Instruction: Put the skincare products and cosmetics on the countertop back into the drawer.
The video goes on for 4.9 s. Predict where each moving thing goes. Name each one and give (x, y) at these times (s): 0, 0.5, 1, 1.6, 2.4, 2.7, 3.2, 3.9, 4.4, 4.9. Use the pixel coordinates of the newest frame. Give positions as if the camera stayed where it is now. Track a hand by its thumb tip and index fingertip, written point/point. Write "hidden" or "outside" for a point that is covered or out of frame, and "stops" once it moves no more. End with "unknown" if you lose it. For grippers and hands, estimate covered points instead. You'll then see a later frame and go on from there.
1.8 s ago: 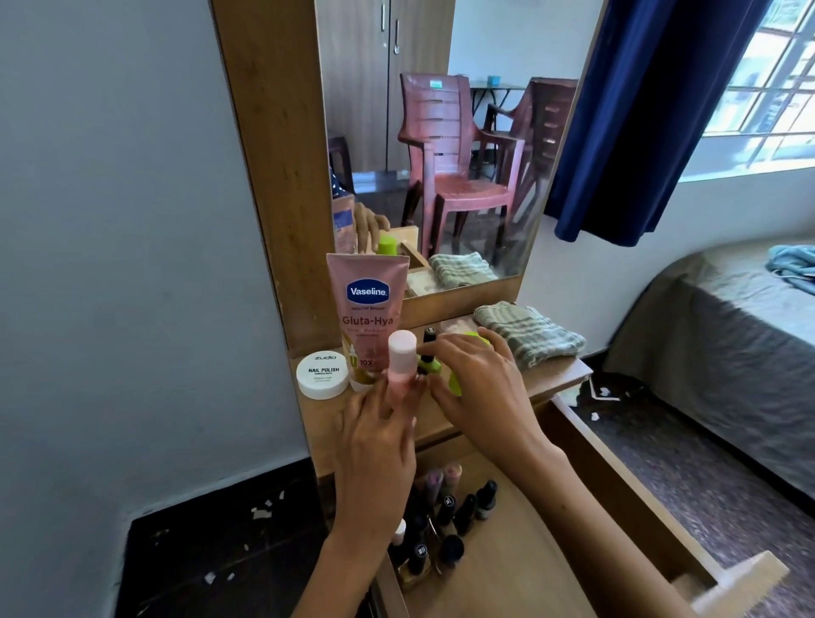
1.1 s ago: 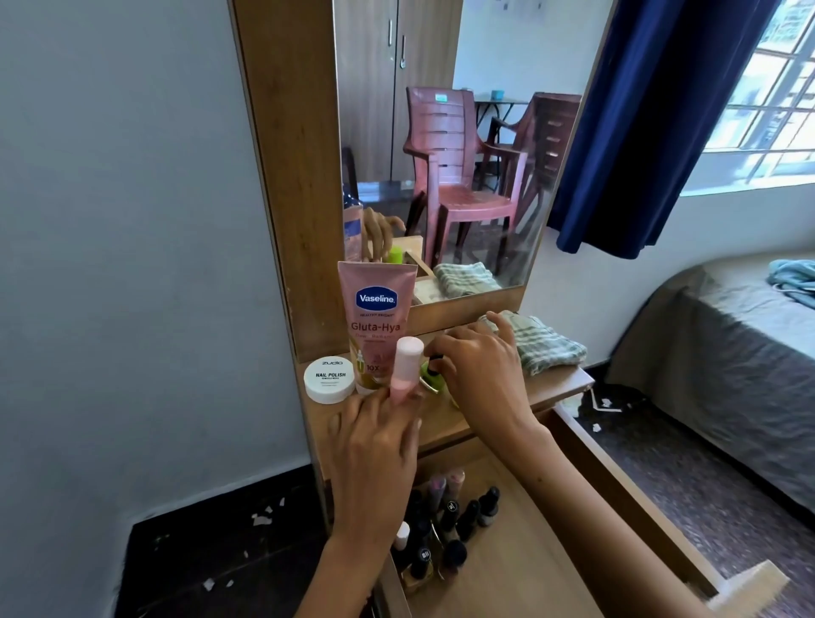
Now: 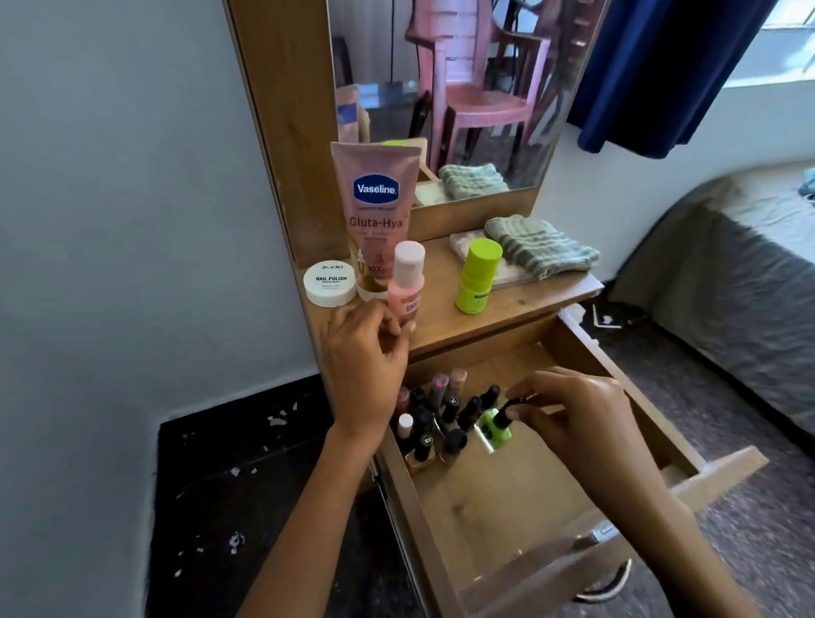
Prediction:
green nail polish bottle with black cap: (495, 427) (480, 440) (477, 440) (475, 438) (479, 431) stops
small pink bottle with pale cap: (405, 285) (405, 286) (405, 286) (405, 285) (407, 285) (445, 299) (536, 352) (512, 417) (522, 426) (517, 482)
left hand: (411, 325)/(395, 332) (412, 323)/(388, 334) (411, 323)/(386, 334) (411, 324)/(385, 333) (412, 323)/(385, 331) (455, 344)/(415, 340) (464, 406)/(468, 366) (450, 410)/(450, 363) (445, 400)/(444, 362) (438, 382)/(432, 352)
right hand: (507, 416)/(503, 405) (479, 433)/(475, 417) (479, 436)/(468, 417) (485, 430)/(464, 420) (490, 419)/(464, 397) (482, 358)/(482, 330) (529, 366)/(549, 355) (508, 417)/(509, 402) (525, 443)/(534, 414) (542, 468)/(530, 449)

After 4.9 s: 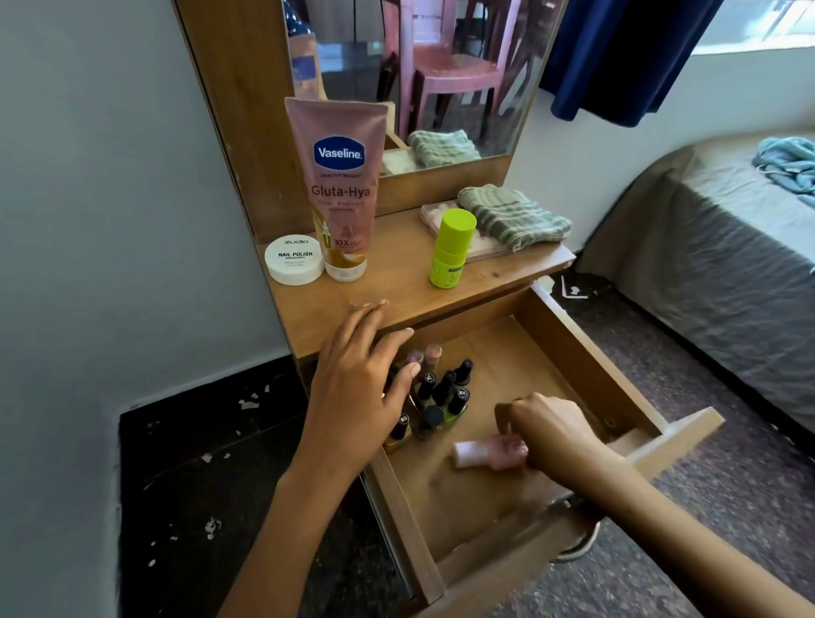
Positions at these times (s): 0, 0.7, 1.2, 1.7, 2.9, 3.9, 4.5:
small pink bottle with pale cap: (493, 452) (433, 464) (444, 461) stops
lime green roll-on bottle: (451, 248) (451, 248) (451, 248) (451, 249) (396, 251) stops
clear plastic case of press-on nails: (466, 231) (466, 231) (466, 231) (466, 231) (466, 229) (472, 258) (467, 267)
folded green striped towel: (513, 215) (513, 215) (513, 215) (513, 215) (511, 207) (484, 206) (498, 216)
left hand: (413, 359)/(406, 329) (403, 359)/(398, 326) (401, 352)/(396, 318) (456, 286)/(428, 229) (487, 305)/(467, 253) (468, 313)/(476, 295) (452, 325)/(462, 298)
right hand: (517, 438)/(505, 420) (456, 438)/(446, 425) (457, 424)/(440, 405) (500, 286)/(494, 273) (513, 245)/(503, 222) (503, 233)/(497, 221) (480, 311)/(466, 279)

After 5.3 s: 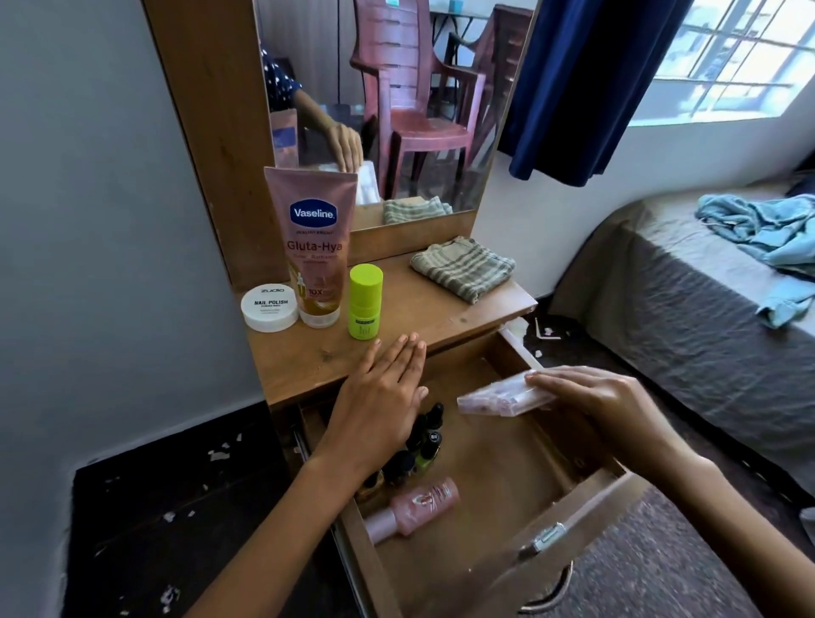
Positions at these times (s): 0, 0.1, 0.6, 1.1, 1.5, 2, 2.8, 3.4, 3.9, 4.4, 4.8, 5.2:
lime green roll-on bottle: (364, 302) (364, 302) (364, 302) (364, 302) (364, 302) (368, 300) (482, 417) (454, 433) (449, 439) stops
clear plastic case of press-on nails: (509, 395) (502, 407) (476, 401) (472, 396) (479, 397) stops
pink Vaseline lotion tube: (313, 245) (313, 245) (313, 245) (313, 245) (313, 245) (313, 245) (313, 245) (313, 245) (313, 245) (313, 245) (323, 248) (425, 309)
left hand: (419, 385)/(413, 346) (417, 385)/(412, 347) (416, 385)/(413, 349) (418, 391)/(416, 345) (390, 370)/(387, 337) (369, 394)/(360, 361) (387, 409)/(385, 375) (387, 407)/(385, 376) (371, 384)/(369, 346) (316, 218)/(299, 159) (333, 206)/(324, 189) (395, 258)/(386, 255)
right hand: (549, 405)/(528, 380) (540, 416)/(518, 393) (516, 446)/(485, 410) (498, 425)/(455, 387) (452, 377)/(430, 353) (346, 304)/(373, 257) (481, 438)/(480, 396) (450, 449)/(452, 413) (421, 404)/(421, 362) (353, 287)/(357, 282) (361, 289)/(371, 273) (396, 354)/(451, 285)

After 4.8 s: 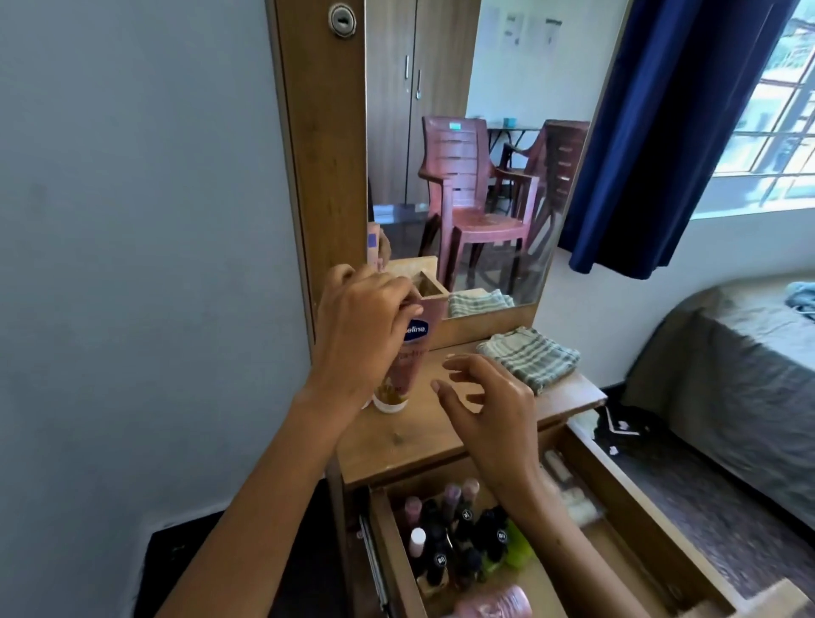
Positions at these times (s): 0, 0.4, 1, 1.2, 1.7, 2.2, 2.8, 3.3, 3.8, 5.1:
pink Vaseline lotion tube: (406, 344) (496, 403) (574, 579) outside outside outside outside stops
round white nail polish remover jar: (349, 391) (349, 391) (349, 391) (349, 391) (349, 391) (349, 391) (349, 391) (351, 388) (431, 428) (550, 493)
left hand: (416, 309)/(409, 296) (472, 358)/(464, 355) (459, 479)/(450, 455) (463, 479)/(456, 466) (453, 485)/(444, 463) (453, 477)/(445, 463) (444, 467)/(440, 456) (376, 398)/(356, 364) (468, 444)/(444, 405) (504, 501)/(492, 466)
right hand: (435, 379)/(444, 365) (467, 444)/(519, 380) outside/(538, 544) outside/(547, 596) outside/(535, 595) outside/(543, 597) (524, 615)/(490, 574) (420, 461)/(417, 448) (468, 456)/(464, 418) (566, 520)/(548, 484)

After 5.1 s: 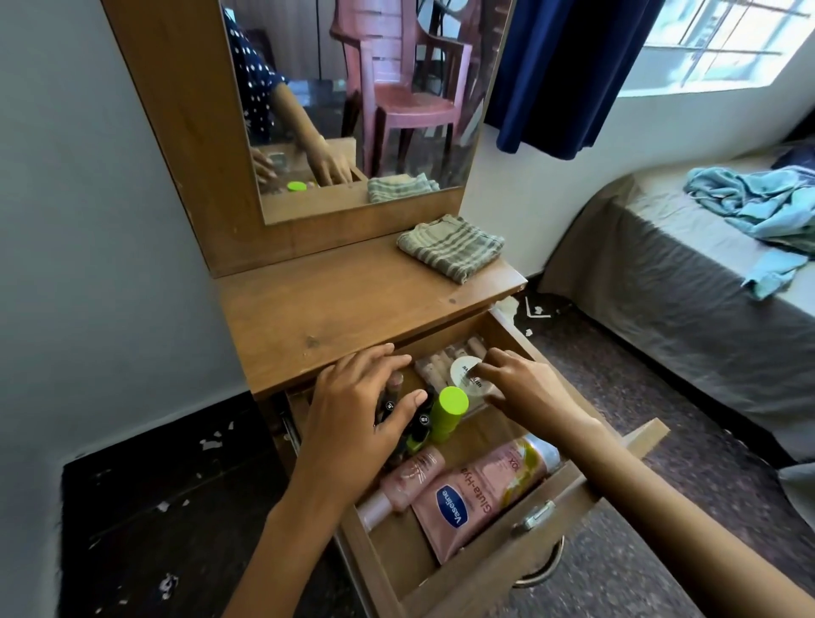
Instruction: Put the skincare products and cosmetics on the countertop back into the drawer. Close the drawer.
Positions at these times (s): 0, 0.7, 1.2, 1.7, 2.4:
small pink bottle with pale cap: (404, 484) (404, 484) (404, 484) (404, 485) (347, 375)
lime green roll-on bottle: (447, 414) (447, 414) (447, 414) (446, 421) (383, 350)
pink Vaseline lotion tube: (483, 492) (483, 492) (483, 492) (482, 492) (411, 376)
wooden drawer with metal handle: (461, 455) (461, 455) (468, 468) (464, 453) (409, 377)
left hand: (424, 389)/(413, 357) (431, 421)/(419, 380) outside/(530, 611) outside/(469, 581) (396, 528)/(379, 438)
right hand: (485, 396)/(470, 367) (492, 375)/(475, 349) outside/(568, 581) (503, 617)/(523, 550) (425, 478)/(438, 422)

